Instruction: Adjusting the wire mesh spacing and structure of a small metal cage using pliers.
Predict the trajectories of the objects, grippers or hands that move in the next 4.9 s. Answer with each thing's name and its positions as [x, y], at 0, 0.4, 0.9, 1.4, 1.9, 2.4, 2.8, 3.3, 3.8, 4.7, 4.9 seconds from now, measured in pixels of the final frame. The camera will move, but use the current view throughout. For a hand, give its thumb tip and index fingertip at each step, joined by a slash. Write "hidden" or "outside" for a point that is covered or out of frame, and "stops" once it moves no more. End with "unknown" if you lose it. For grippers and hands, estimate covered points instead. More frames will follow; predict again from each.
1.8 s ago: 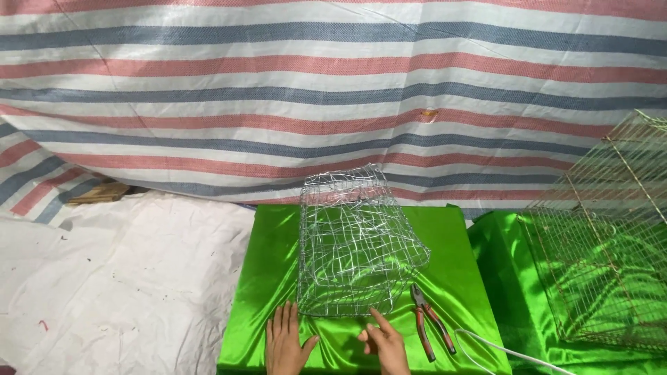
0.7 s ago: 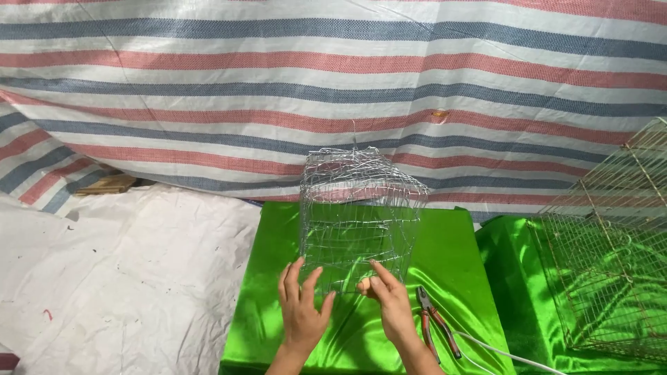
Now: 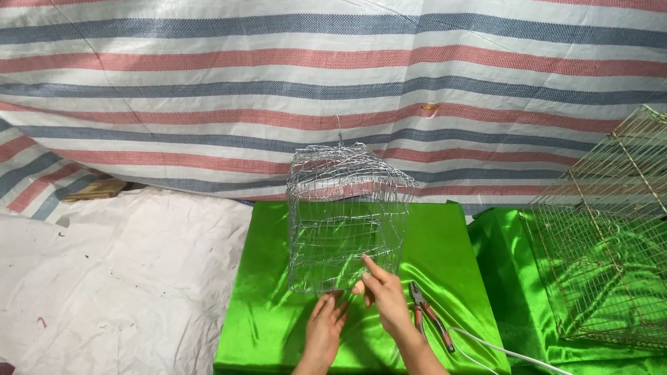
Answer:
left hand: [330, 300]/[334, 290] [339, 293]/[344, 285] [341, 288]/[346, 281] [347, 289]/[347, 280] [350, 289]/[351, 281] [352, 288]/[354, 283] [356, 287]/[359, 282] [351, 285]/[353, 276] [349, 284]/[351, 276] [341, 282]/[345, 272] [339, 282]/[345, 275]
right hand: [364, 276]/[366, 256] [367, 285]/[372, 261] [398, 292]/[400, 277] [397, 288]/[394, 275] [387, 306]/[390, 293] [360, 288]/[372, 278] [364, 283]/[372, 282] [394, 281]/[411, 266] [391, 275]/[396, 264] [385, 273]/[390, 270] [385, 273]/[390, 270]

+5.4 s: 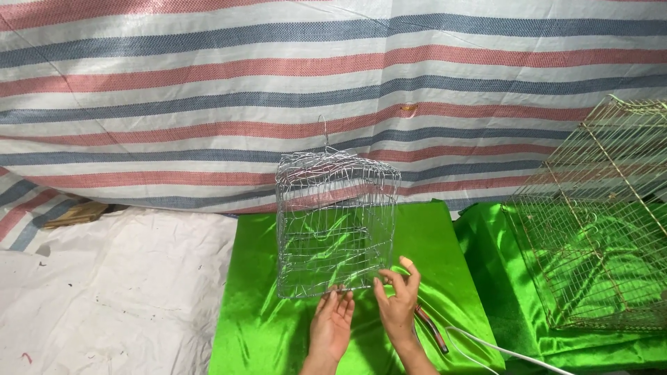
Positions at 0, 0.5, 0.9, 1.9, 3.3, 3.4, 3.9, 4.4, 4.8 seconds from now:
left hand: [334, 295]/[336, 288] [334, 297]/[337, 289] [333, 297]/[336, 289] [337, 302]/[338, 295] [335, 295]/[351, 291] [329, 292]/[351, 292] [334, 294]/[354, 288] [336, 295]/[355, 289] [336, 294]/[349, 290]
right hand: [376, 280]/[381, 272] [371, 281]/[379, 271] [383, 277]/[395, 266] [389, 284]/[381, 285] [370, 304]/[376, 297] [361, 300]/[373, 286] [359, 285]/[363, 279] [359, 284]/[361, 283] [354, 288]/[358, 280]

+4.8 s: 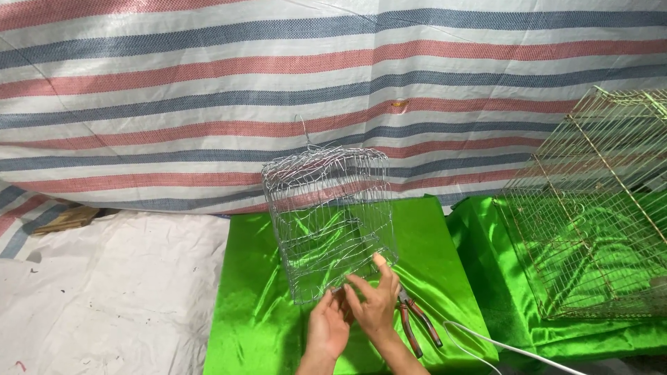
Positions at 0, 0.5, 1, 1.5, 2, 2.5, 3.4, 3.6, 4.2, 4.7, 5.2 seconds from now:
small silver wire cage: [330, 222] [330, 221] [332, 224] [333, 228] [334, 228] [330, 227] [337, 246] [339, 249] [342, 254] stops
left hand: [329, 292]/[342, 287] [331, 292]/[341, 286] [335, 294]/[344, 290] [338, 300]/[349, 293] [339, 301]/[349, 296] [335, 300]/[344, 295] [322, 301]/[304, 293] [326, 312]/[312, 307] [321, 315]/[306, 309] [314, 316]/[305, 311] [323, 327]/[297, 318]
right hand: [347, 285]/[351, 276] [349, 282]/[354, 277] [361, 301]/[362, 297] [355, 288]/[355, 292] [355, 291]/[356, 290] [348, 288]/[350, 288] [343, 333]/[342, 321] [346, 344]/[352, 328] [375, 340]/[372, 331] [393, 324]/[400, 307] [388, 324]/[390, 309]

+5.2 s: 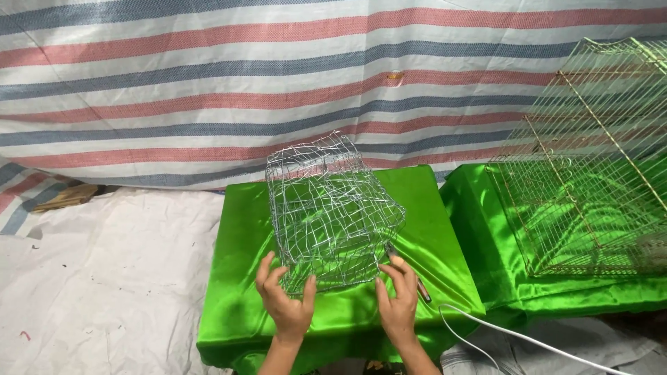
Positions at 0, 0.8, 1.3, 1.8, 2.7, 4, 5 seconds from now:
small silver wire cage: [332, 210] [331, 207] [333, 206] [332, 209] [322, 209] [332, 211] [314, 194]
left hand: [312, 275]/[286, 266] [357, 252]/[373, 224] [358, 253]/[369, 232] [365, 257]/[373, 227] [337, 246]/[350, 219] [293, 309]/[268, 285] [350, 309]/[345, 278]
right hand: [377, 278]/[380, 264] [358, 263]/[364, 244] [360, 265]/[362, 247] [348, 273]/[355, 252] [360, 259]/[366, 251] [370, 271]/[374, 269] [348, 242]/[352, 237]

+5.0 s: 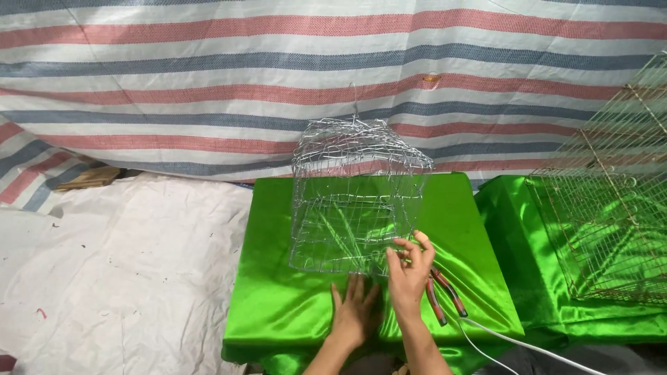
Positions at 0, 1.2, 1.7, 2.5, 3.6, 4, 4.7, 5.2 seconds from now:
small silver wire cage: [356, 196] [368, 212] [360, 202] [368, 198] [373, 204] stops
left hand: [385, 318]/[378, 285] [320, 293]/[295, 268] [306, 280]/[295, 266] [319, 275]/[333, 264] [348, 284]/[358, 281] [351, 282]/[360, 280] [353, 282]/[370, 282] [355, 285]/[368, 284]
right hand: [389, 249]/[394, 244] [399, 276]/[400, 270] [396, 254]/[397, 243] [387, 285]/[385, 274] [389, 279]/[385, 275] [387, 279]/[384, 277] stops

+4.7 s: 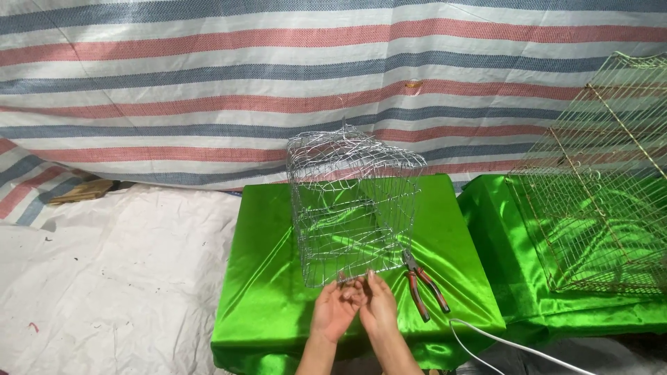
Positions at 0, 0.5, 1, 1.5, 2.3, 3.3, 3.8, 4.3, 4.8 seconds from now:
left hand: [338, 280]/[354, 279] [340, 282]/[352, 281] [340, 284]/[352, 281] [337, 280]/[348, 279] [328, 277]/[344, 277] [324, 279]/[332, 277] [327, 283]/[332, 280] [348, 281]/[311, 266] [338, 279]/[314, 265]
right hand: [370, 278]/[368, 276] [370, 278]/[368, 276] [358, 280]/[357, 282] [361, 276]/[356, 272] [354, 277]/[352, 277] [361, 274]/[359, 273] stops

